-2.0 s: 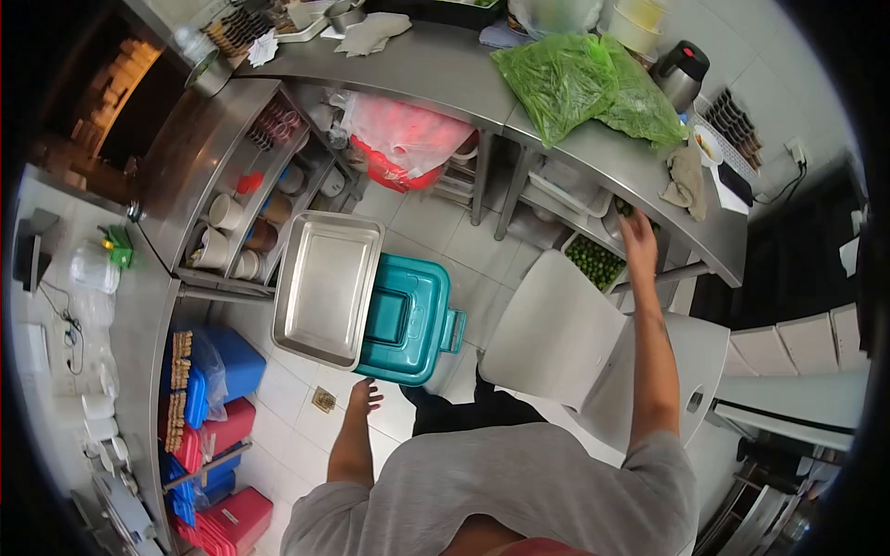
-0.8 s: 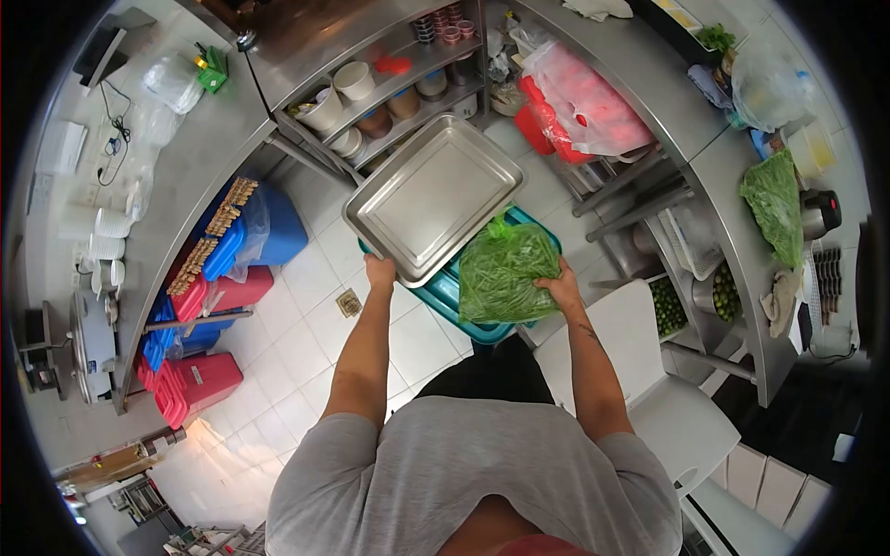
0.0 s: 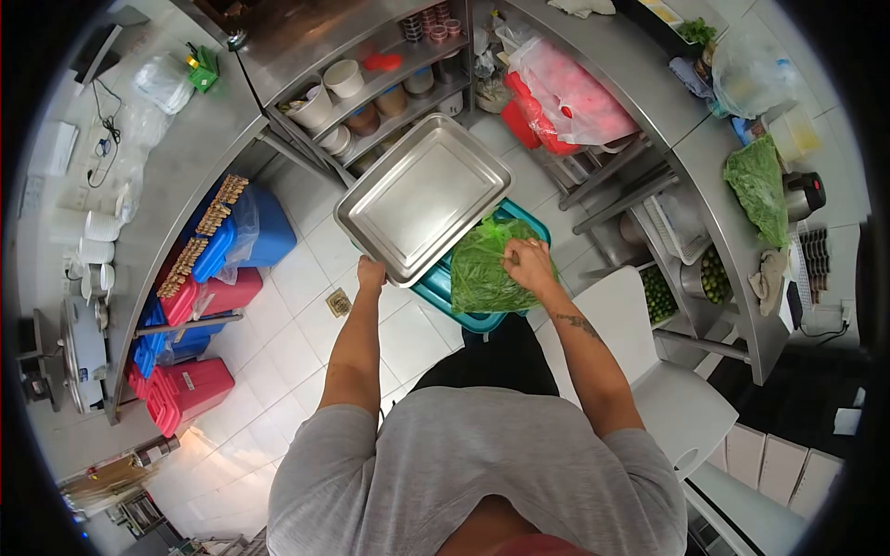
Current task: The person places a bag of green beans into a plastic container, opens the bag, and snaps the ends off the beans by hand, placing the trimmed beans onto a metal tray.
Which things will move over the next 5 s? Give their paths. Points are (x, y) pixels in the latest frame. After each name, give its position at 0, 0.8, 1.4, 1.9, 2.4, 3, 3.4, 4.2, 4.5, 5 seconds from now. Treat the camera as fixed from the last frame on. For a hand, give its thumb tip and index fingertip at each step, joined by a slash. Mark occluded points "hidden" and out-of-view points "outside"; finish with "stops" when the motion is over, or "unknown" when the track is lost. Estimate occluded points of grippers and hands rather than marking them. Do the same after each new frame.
rectangular steel tray: (423, 199) (418, 193) (420, 191) (420, 191) (420, 191) (418, 193) (421, 194) (443, 204) (452, 202) (466, 206)
plastic container with teal lid: (448, 272) (448, 272) (448, 272) (448, 272) (448, 272) (448, 272) (465, 254) (481, 232) (484, 218) (489, 212)
green plastic bag of beans: (495, 265) (493, 271) (502, 262) (503, 263) (502, 275) (500, 270) (502, 276) (542, 232) (550, 210) (554, 178)
left hand: (379, 263)/(376, 260) (382, 259)/(375, 258) (513, 263)/(506, 256) (470, 289)/(468, 284) (485, 267)/(486, 266) (390, 267)/(380, 273) (408, 272)/(390, 280) (474, 278)/(456, 285) (501, 271)/(478, 278) (541, 245)/(541, 242)
right hand: (505, 261)/(511, 256) (500, 263)/(501, 273) (517, 247)/(519, 256) (552, 207)/(548, 217) (509, 261)/(509, 251) (535, 223)/(534, 215) (546, 246)/(536, 259) (554, 180)/(552, 192) (546, 152)/(541, 161) (549, 118)/(540, 122)

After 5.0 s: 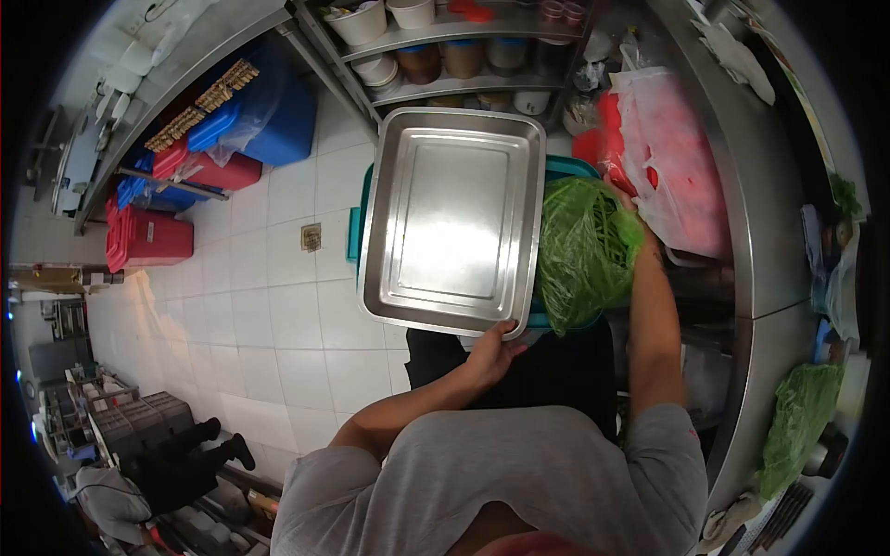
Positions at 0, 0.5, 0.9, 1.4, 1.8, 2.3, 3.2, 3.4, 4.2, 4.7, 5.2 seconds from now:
rectangular steel tray: (453, 220) (453, 225) (447, 214) (467, 253) stops
plastic container with teal lid: (484, 242) (493, 245) (493, 246) (509, 281) stops
green plastic bag of beans: (588, 247) (584, 248) (585, 243) (603, 289) (608, 301) (609, 306) (599, 312) (597, 298) stops
handful of green beans: hidden hidden hidden hidden hidden hidden hidden hidden (613, 274) (615, 256) (607, 270)
left hand: (513, 322)/(518, 316) (413, 325)/(425, 321) (384, 301)/(370, 288) (400, 346)/(386, 322) (397, 330)/(387, 311) (608, 308)/(615, 301) (584, 270)/(593, 261) (596, 294)/(604, 282) (625, 256)/(622, 251) (620, 252)/(621, 242) (604, 262)/(607, 256)
right hand: (625, 174)/(612, 172) (616, 300)/(609, 293) (591, 303)/(588, 299) (621, 338)/(631, 324) (573, 322)/(584, 306) (621, 320)/(618, 315) (623, 296)/(622, 277) (628, 256)/(622, 240) (595, 282)/(615, 252) (618, 267)/(610, 256) (611, 271)/(604, 275)

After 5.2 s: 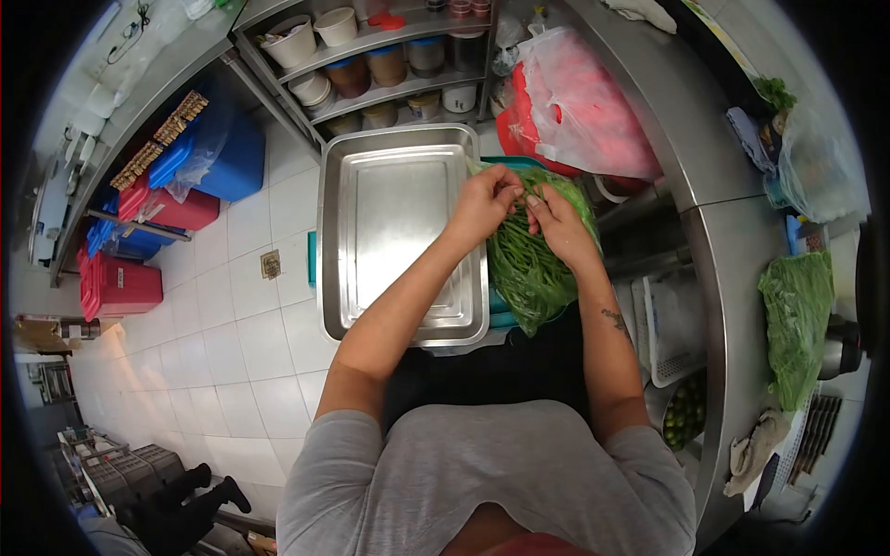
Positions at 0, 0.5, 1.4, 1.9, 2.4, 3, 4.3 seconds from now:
rectangular steel tray: (403, 232) (403, 232) (403, 232) (404, 237) (402, 258) (405, 279) (397, 306)
plastic container with teal lid: (448, 247) (448, 247) (448, 247) (450, 246) (446, 266) (450, 294) (449, 316)
green plastic bag of beans: (537, 249) (537, 249) (537, 249) (537, 253) (539, 274) (548, 298) (533, 324)
handful of green beans: (526, 199) (545, 204) (612, 242) hidden hidden (602, 262) hidden
left hand: (519, 190)/(522, 185) (527, 204)/(534, 195) (334, 180)/(326, 184) (317, 226)/(331, 229) (318, 242)/(331, 246) (328, 259)/(337, 265) (323, 288)/(331, 294)
right hand: (530, 198)/(526, 206) (545, 209)/(546, 205) (604, 235)/(608, 235) (583, 248)/(574, 257) (583, 276)/(570, 281) (589, 310)/(574, 310) (585, 335)/(575, 334)

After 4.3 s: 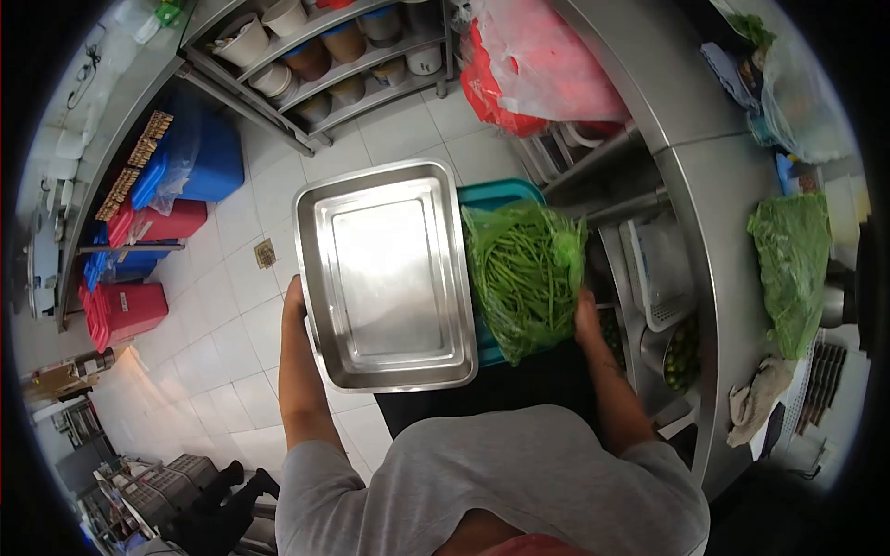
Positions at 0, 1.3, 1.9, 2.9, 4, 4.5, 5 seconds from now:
rectangular steel tray: (385, 277) (397, 300) (397, 312) stops
plastic container with teal lid: (438, 279) (439, 288) (447, 303) stops
green plastic bag of beans: (523, 277) (520, 269) (527, 326) stops
handful of green beans: hidden hidden (552, 246) (543, 248) (555, 287) (553, 273) (550, 260)
left hand: (314, 271)/(323, 275) (300, 286)/(315, 282) (508, 252)/(517, 239) (523, 242)/(520, 240) (514, 229)/(511, 223) (539, 260)/(537, 246) (494, 225)/(489, 224)
right hand: (576, 284)/(567, 283) (568, 234)/(559, 230) (548, 257)/(538, 245) (532, 265)/(524, 260) (552, 285)/(529, 278) (542, 276)/(534, 278) (554, 246)/(543, 241)

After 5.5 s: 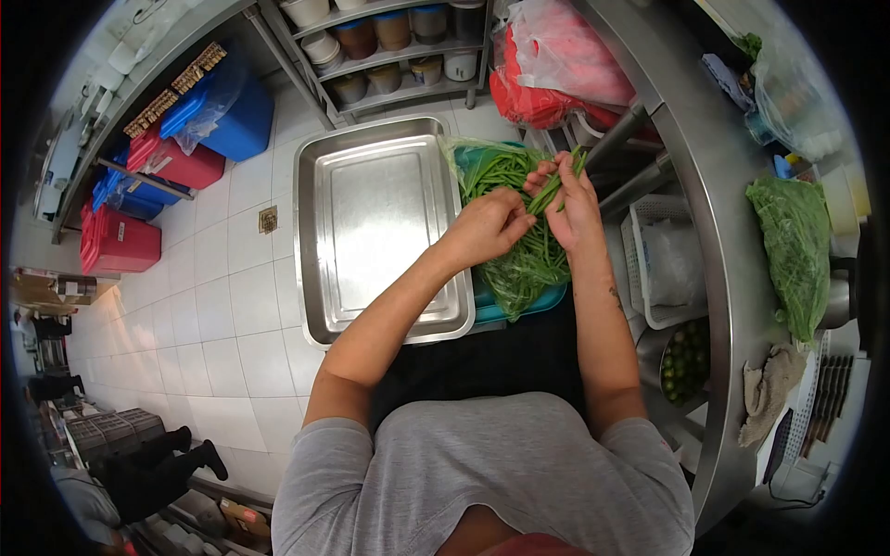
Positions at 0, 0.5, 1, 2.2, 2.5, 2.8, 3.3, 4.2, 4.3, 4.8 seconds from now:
handful of green beans: (555, 185) (549, 185) (558, 178) (570, 175) (581, 176) (481, 143) (381, 249) stops
left hand: (529, 223)/(518, 218) (513, 190)/(508, 196) (526, 200)/(521, 201) (555, 203)/(550, 200) (538, 195)/(518, 205) (487, 174)/(482, 141) (455, 213)/(461, 196) (474, 159)/(481, 147) (475, 158)/(482, 145) (477, 158)/(489, 142)
right hand: (570, 157)/(556, 158) (549, 169)/(553, 164) (565, 161)/(566, 161) (576, 156)/(571, 155) (585, 157)/(587, 159) (471, 143)/(466, 127) (523, 225)/(528, 201) (500, 186)/(503, 152) (494, 176)/(489, 155) (498, 164)/(488, 164)

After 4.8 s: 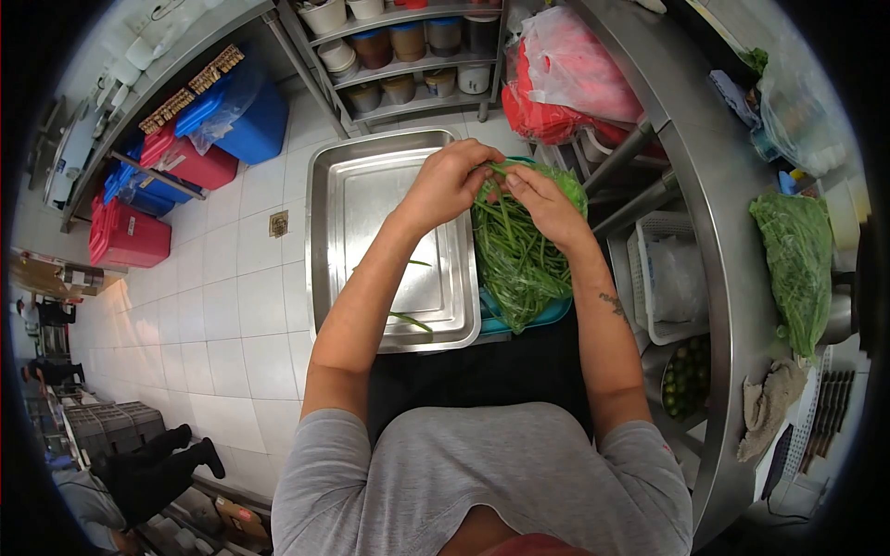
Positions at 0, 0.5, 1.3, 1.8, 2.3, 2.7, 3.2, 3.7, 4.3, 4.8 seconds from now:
handful of green beans: (502, 174) (522, 174) (539, 200) (540, 207) (546, 198) (562, 196) (556, 188) (568, 185) (576, 186) (585, 180)
left hand: (488, 173)/(499, 157) (492, 162)/(485, 153) (517, 184)/(512, 188) (522, 184)/(517, 184) (533, 198)/(527, 194) (513, 192)/(509, 194) (532, 210)/(530, 218) (531, 207)/(525, 202) (518, 190)/(513, 197) (523, 191)/(511, 196)
right hand: (507, 178)/(498, 178) (530, 195)/(520, 189) (549, 225)/(546, 211) (537, 220)/(539, 213) (544, 207)/(534, 213) (567, 181)/(552, 177) (568, 170)/(554, 167) (587, 171)/(577, 167) (590, 175)/(581, 170) (582, 173)/(569, 174)

